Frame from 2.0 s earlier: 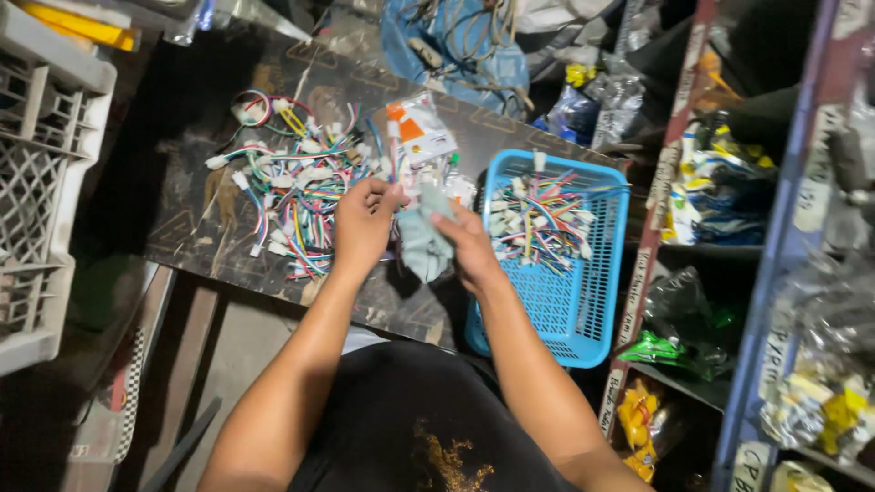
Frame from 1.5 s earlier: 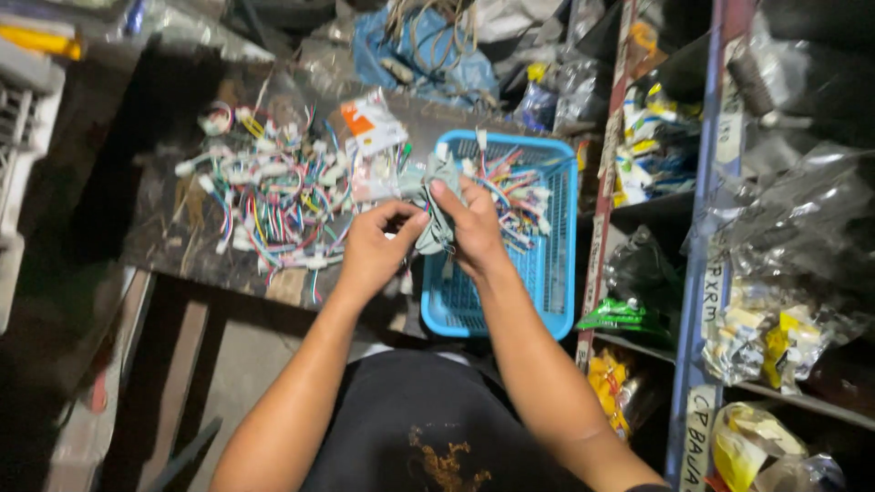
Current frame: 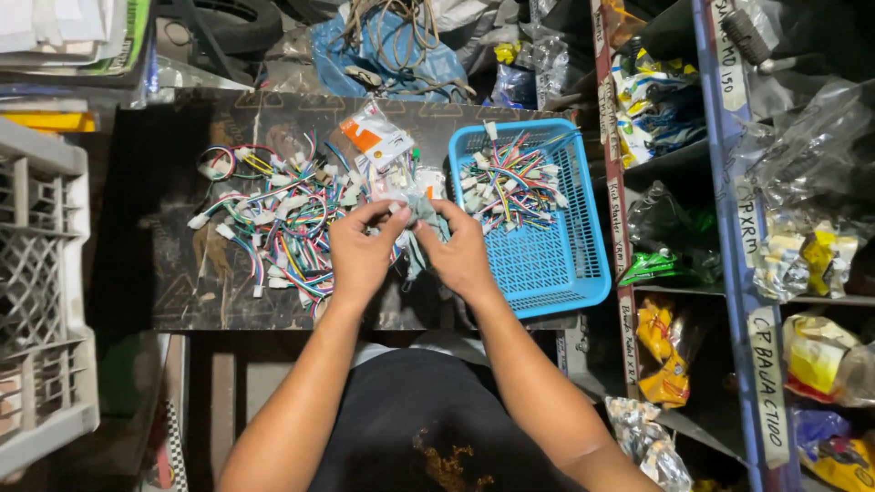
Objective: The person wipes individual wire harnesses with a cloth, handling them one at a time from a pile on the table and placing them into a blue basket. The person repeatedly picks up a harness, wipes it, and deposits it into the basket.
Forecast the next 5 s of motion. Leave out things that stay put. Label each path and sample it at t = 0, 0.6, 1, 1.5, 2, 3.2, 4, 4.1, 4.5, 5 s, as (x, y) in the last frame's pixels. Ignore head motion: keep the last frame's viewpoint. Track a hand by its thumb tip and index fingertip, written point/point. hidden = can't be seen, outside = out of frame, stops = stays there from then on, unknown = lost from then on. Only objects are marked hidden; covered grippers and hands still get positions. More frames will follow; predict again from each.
grey-green cloth: (418, 230) (454, 258) (510, 246) (536, 234) (530, 242) (512, 322) (487, 303) (478, 304) (479, 292) (488, 303)
multicolored wire harness with white connectors: (405, 216) (445, 224) (481, 231) (508, 237) (507, 225) (481, 302) (458, 297) (450, 293) (471, 309) (466, 273)
left hand: (408, 217)/(402, 206) (457, 235)/(445, 215) (479, 224)/(471, 215) (496, 215)/(482, 217) (503, 217)/(492, 213) (474, 302)/(466, 294) (461, 301)/(453, 292) (451, 296)/(443, 291) (456, 281)/(458, 279) (462, 271)/(457, 265)
right hand: (420, 230)/(420, 211) (453, 243)/(454, 239) (513, 236)/(508, 230) (520, 247)/(517, 233) (506, 246)/(526, 247) (498, 308)/(500, 309) (469, 321)/(472, 306) (464, 327)/(470, 313) (470, 273)/(452, 273) (471, 284)/(471, 292)

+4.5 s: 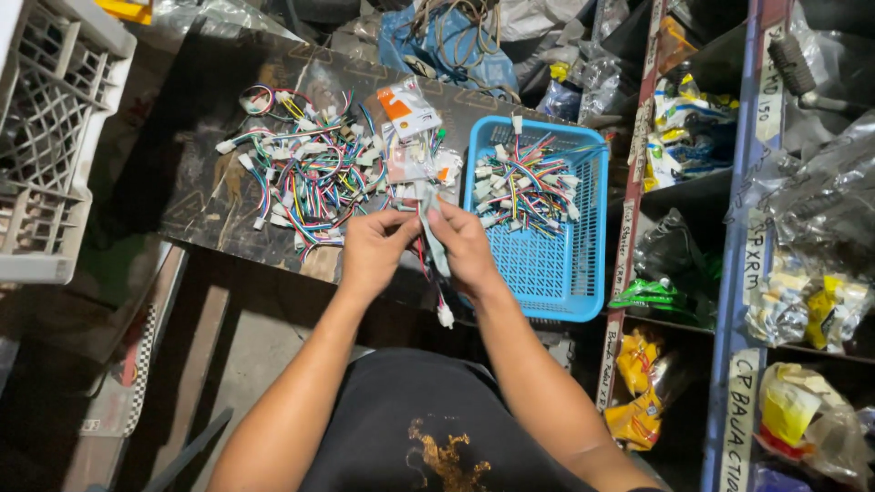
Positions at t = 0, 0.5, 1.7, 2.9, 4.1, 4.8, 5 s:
grey-green cloth: (436, 235) (442, 248) (427, 240) (435, 223) (502, 281) (551, 205) (529, 187)
multicolored wire harness with white connectors: (425, 253) (428, 213) (395, 211) (422, 172) (485, 220) (508, 198) (495, 189)
left hand: (418, 223)/(422, 223) (425, 212)/(423, 207) (370, 192)/(384, 188) (437, 170)/(429, 163) (493, 199)/(492, 203) (506, 179)/(505, 186) (500, 193)/(501, 199)
right hand: (430, 210)/(415, 210) (428, 222)/(427, 232) (420, 230)/(423, 241) (425, 206)/(431, 215) (491, 263)/(492, 275) (599, 190)/(578, 168) (518, 184)/(534, 159)

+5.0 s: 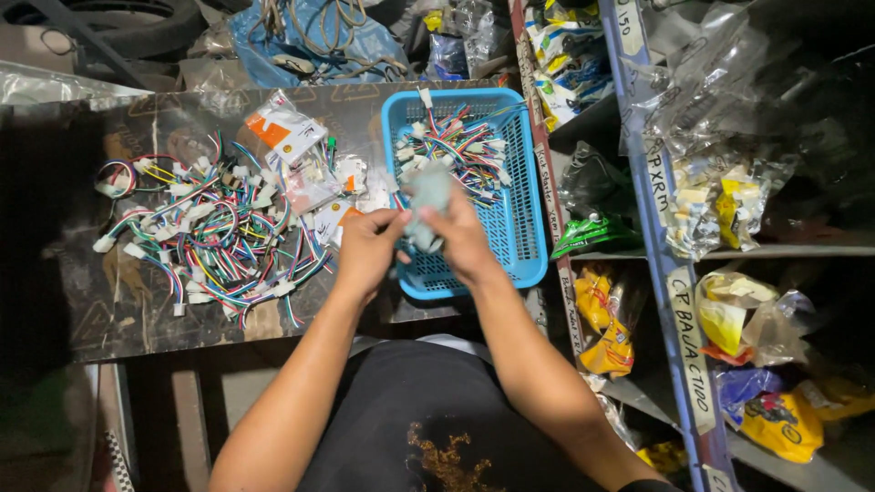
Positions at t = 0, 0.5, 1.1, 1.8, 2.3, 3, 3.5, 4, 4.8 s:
grey-green cloth: (428, 205) (371, 249) (333, 264) (409, 230) (518, 177) (410, 221) (327, 259) (332, 244) (421, 172)
multicolored wire harness with white connectors: (401, 209) (352, 225) (292, 226) (348, 186) (462, 197) hidden hidden hidden hidden
multicolored wire harness with white plug: hidden hidden hidden hidden hidden hidden (305, 260) (312, 236) (371, 207)
left hand: (407, 212)/(411, 216) (347, 216)/(348, 205) (266, 197)/(273, 196) (368, 192)/(382, 189) (447, 209)/(446, 212) (365, 242)/(365, 248) (289, 245)/(297, 236) (308, 228)/(309, 229) (362, 205)/(359, 186)
right hand: (416, 208)/(423, 174) (356, 236)/(362, 248) (321, 256)/(329, 271) (396, 218)/(402, 233) (517, 180)/(515, 172) (402, 211)/(406, 222) (321, 256)/(322, 236) (319, 235)/(326, 218) (446, 169)/(436, 154)

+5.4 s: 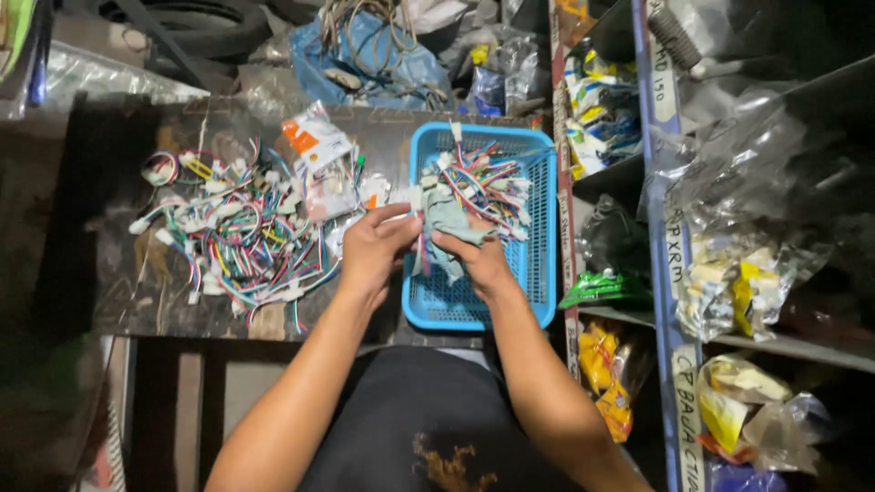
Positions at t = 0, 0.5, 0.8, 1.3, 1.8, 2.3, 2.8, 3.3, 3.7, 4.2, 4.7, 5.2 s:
grey-green cloth: (448, 230) (452, 239) (448, 248) (464, 241) (465, 236) (468, 245) (470, 246) (497, 236) (453, 241) (467, 248) (463, 219) (492, 193)
multicolored wire harness with white plug: (422, 235) (424, 237) (432, 249) (440, 224) (447, 230) (450, 238) (453, 251) (392, 205) (436, 224) (390, 198) (444, 209) (395, 178)
left hand: (415, 227)/(403, 209) (430, 234)/(410, 214) (436, 242)/(411, 217) (418, 201)/(431, 201) (445, 220)/(439, 211) (442, 220)/(441, 221) (436, 217)/(434, 240) (379, 193)/(374, 194) (445, 221)/(428, 204) (376, 185)/(335, 175) (455, 213)/(435, 185) (393, 176)/(356, 150)
right hand: (428, 240)/(439, 214) (463, 212)/(457, 225) (435, 237)/(436, 240) (446, 236)/(450, 233) (443, 237)/(450, 221) (447, 230)/(455, 237) (452, 238)/(459, 244) (485, 221)/(493, 229) (446, 237)/(448, 241) (459, 243)/(467, 247) (452, 225)/(458, 237) (480, 184)/(479, 188)

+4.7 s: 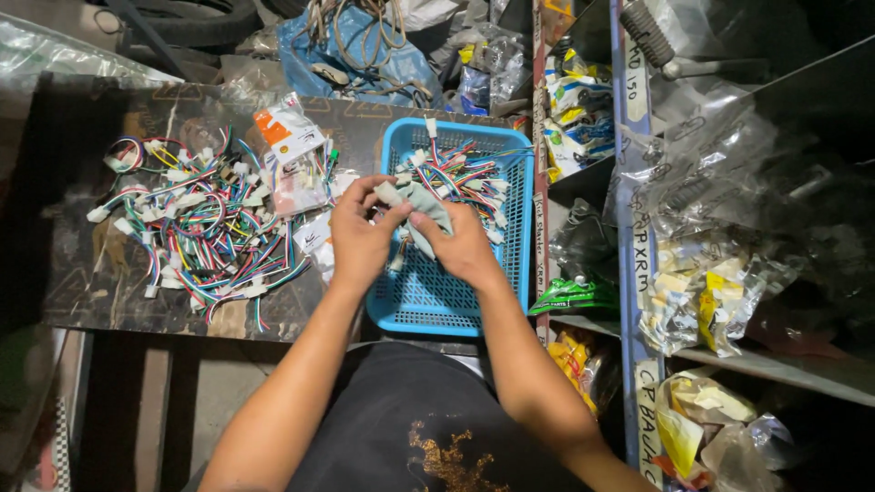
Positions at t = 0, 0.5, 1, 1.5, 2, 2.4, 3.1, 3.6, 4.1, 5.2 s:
grey-green cloth: (422, 215) (453, 188) (459, 185) (480, 200) (466, 202) (458, 198) (467, 198) (504, 188) (400, 218) (284, 296)
multicolored wire harness with white plug: (401, 204) (349, 168) (420, 190) (457, 227) (453, 218) (438, 201) (438, 203) (443, 211) hidden hidden
left hand: (415, 208)/(393, 178) (347, 166)/(309, 137) (411, 207)/(409, 198) (455, 236)/(458, 235) (452, 230)/(459, 227) (427, 213)/(442, 223) (431, 211)/(442, 228) (411, 211)/(385, 146) (373, 243)/(376, 229) (234, 273)/(232, 277)
right hand: (410, 221)/(417, 234) (439, 179)/(441, 182) (463, 181)/(458, 171) (470, 176)/(460, 202) (472, 185)/(451, 192) (470, 176)/(428, 179) (455, 196)/(462, 186) (495, 177)/(493, 187) (393, 220)/(400, 211) (291, 277)/(290, 260)

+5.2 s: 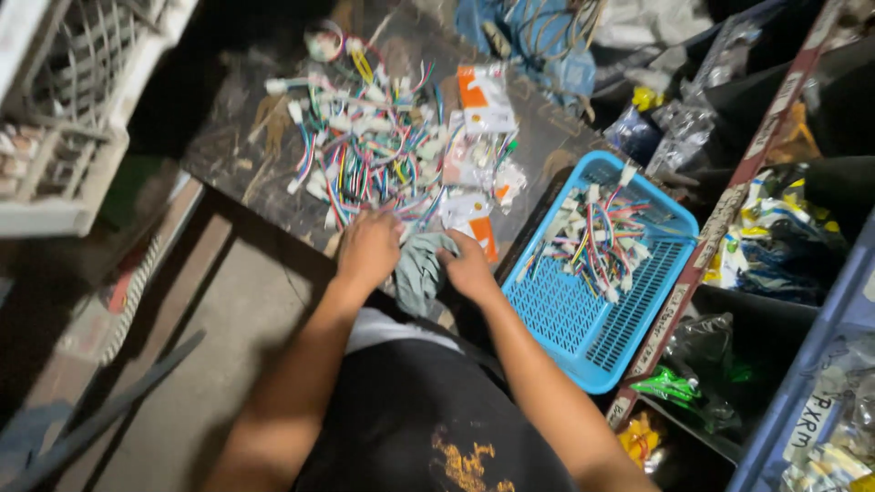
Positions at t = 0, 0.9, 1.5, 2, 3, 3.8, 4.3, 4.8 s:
grey-green cloth: (421, 267) (539, 257) (597, 261) (641, 293) (667, 286) (726, 292) (712, 270) (679, 278)
green, white and red wire harness with white plug: (394, 219) (472, 237) (600, 259) (652, 274) (691, 282) (730, 275) (709, 255) (706, 282)
left hand: (400, 229)/(393, 229) (472, 249)/(467, 231) (583, 258)/(594, 271) (616, 278)/(623, 265) (683, 302)/(655, 313) (692, 302)/(700, 282) (688, 287)/(682, 273) (691, 309)/(682, 297)
right hand: (438, 254)/(440, 236) (567, 259)/(568, 246) (625, 278)/(609, 248) (635, 286)/(630, 278) (692, 283)/(697, 270) (727, 282)/(737, 278) (761, 295)/(749, 257) (701, 275)/(691, 275)

